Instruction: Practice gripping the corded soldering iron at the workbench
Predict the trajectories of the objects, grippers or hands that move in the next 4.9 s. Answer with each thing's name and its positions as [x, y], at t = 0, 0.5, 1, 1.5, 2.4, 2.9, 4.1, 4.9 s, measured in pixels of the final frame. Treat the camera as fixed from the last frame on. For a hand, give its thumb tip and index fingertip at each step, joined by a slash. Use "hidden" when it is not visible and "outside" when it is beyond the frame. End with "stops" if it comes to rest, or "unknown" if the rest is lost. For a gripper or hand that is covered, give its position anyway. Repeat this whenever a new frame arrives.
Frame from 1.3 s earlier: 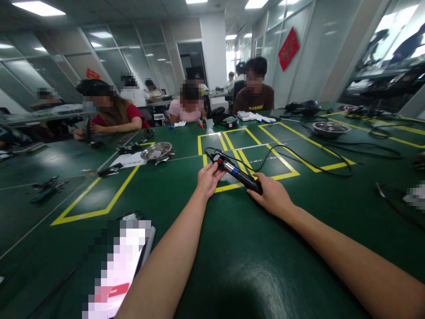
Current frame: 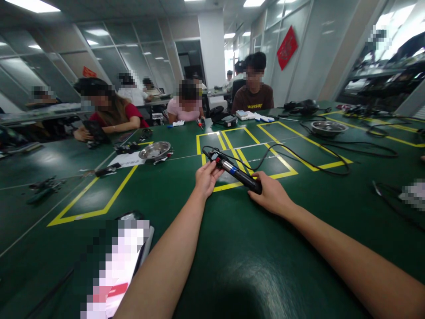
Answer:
right hand: [251, 192]/[253, 177] [249, 190]/[251, 183] [250, 190]/[250, 181] [248, 186]/[250, 175] [248, 188]/[251, 174] [250, 187]/[251, 176] [250, 193]/[254, 188] [240, 190]/[245, 185]

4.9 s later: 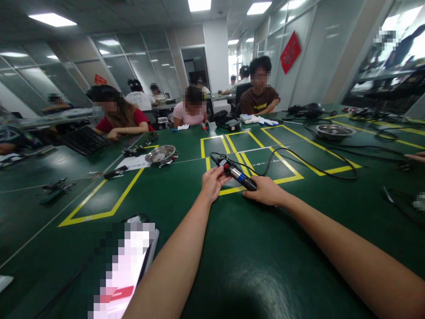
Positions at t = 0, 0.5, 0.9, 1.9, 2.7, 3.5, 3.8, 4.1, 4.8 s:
black corded soldering iron: [242, 178] [244, 180] [245, 180] [247, 177] [248, 177] [292, 155] [320, 164] [323, 165] [243, 178]
left hand: [224, 167]/[223, 168] [226, 168]/[225, 166] [222, 167]/[223, 167] [226, 169]/[228, 165] [227, 166]/[229, 170] [228, 166]/[228, 171] [233, 170]/[229, 169] [233, 172]/[230, 170] [223, 163]/[228, 169]
right hand: [245, 194]/[250, 189] [246, 190]/[248, 190] [248, 185]/[250, 190] [249, 183]/[250, 187] [250, 185]/[250, 187] [296, 155]/[285, 155] [328, 163]/[319, 157] [326, 161]/[317, 157] [248, 187]/[248, 182]

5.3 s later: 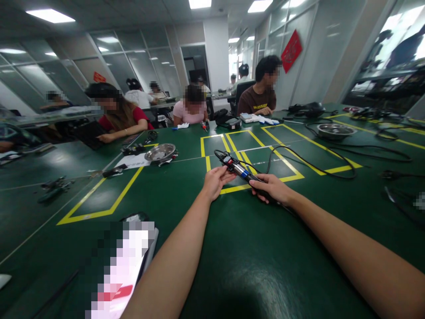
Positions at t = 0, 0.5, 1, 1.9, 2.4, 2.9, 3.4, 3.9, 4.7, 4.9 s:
black corded soldering iron: [246, 176] [248, 177] [247, 175] [243, 174] [243, 174] [270, 159] [320, 161] [271, 161] [244, 177] [246, 177]
right hand: [250, 183]/[252, 187] [251, 182]/[251, 185] [251, 182]/[252, 186] [246, 189]/[249, 182] [250, 190]/[254, 184] [265, 170]/[270, 171] [316, 157]/[322, 161] [266, 175]/[268, 167] [249, 191]/[251, 191] [248, 191]/[251, 190]

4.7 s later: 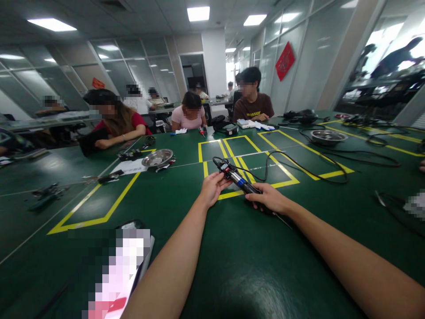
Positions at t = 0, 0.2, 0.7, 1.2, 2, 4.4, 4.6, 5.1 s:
black corded soldering iron: [242, 183] [243, 183] [244, 184] [244, 183] [241, 181] [305, 165] [279, 159] [239, 181]
left hand: [226, 174]/[225, 173] [226, 173]/[225, 175] [225, 174]/[225, 174] [225, 174]/[226, 173] [218, 169]/[226, 170] [223, 172]/[228, 172] [223, 172]/[228, 172] [219, 169]/[224, 171]
right hand: [246, 197]/[248, 197] [246, 197]/[248, 196] [247, 197]/[249, 196] [248, 196]/[251, 197] [248, 195]/[250, 178] [297, 163]/[304, 164] [274, 167]/[284, 161] [247, 194]/[242, 180]

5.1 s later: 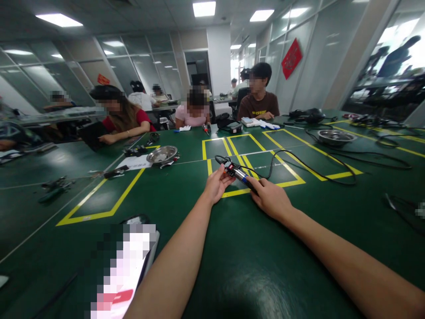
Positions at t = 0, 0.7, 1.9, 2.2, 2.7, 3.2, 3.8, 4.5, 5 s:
black corded soldering iron: [244, 179] [244, 180] [245, 179] [246, 179] [246, 176] [246, 177] [246, 178] [289, 166] [319, 171]
left hand: [224, 166]/[229, 168] [230, 174]/[231, 170] [228, 173]/[231, 168] [229, 173]/[231, 168] [231, 173]/[232, 167] [229, 171]/[231, 167] [230, 171]/[230, 169] [234, 173]/[234, 172] [233, 173]/[234, 173]
right hand: [252, 192]/[247, 178] [253, 191]/[247, 178] [253, 190]/[248, 176] [253, 190]/[248, 176] [253, 190]/[248, 175] [252, 190]/[248, 175] [252, 191]/[248, 176] [288, 164]/[293, 163] [318, 164]/[318, 166]

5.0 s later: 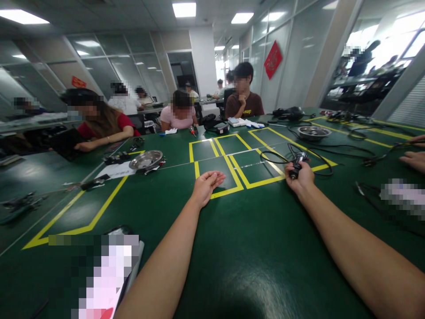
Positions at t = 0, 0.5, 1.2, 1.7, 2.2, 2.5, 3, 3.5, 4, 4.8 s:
black corded soldering iron: [297, 166] [255, 160] [229, 179] [230, 179] [230, 177] [230, 177] [232, 175] [232, 177] [231, 175] hidden
right hand: [295, 160]/[296, 161] [251, 173]/[255, 162] [240, 189]/[231, 177] [240, 188]/[232, 176] [241, 187]/[233, 175] [241, 188]/[233, 175] [241, 187]/[233, 175] [241, 187]/[233, 174] [238, 186]/[235, 172] unknown

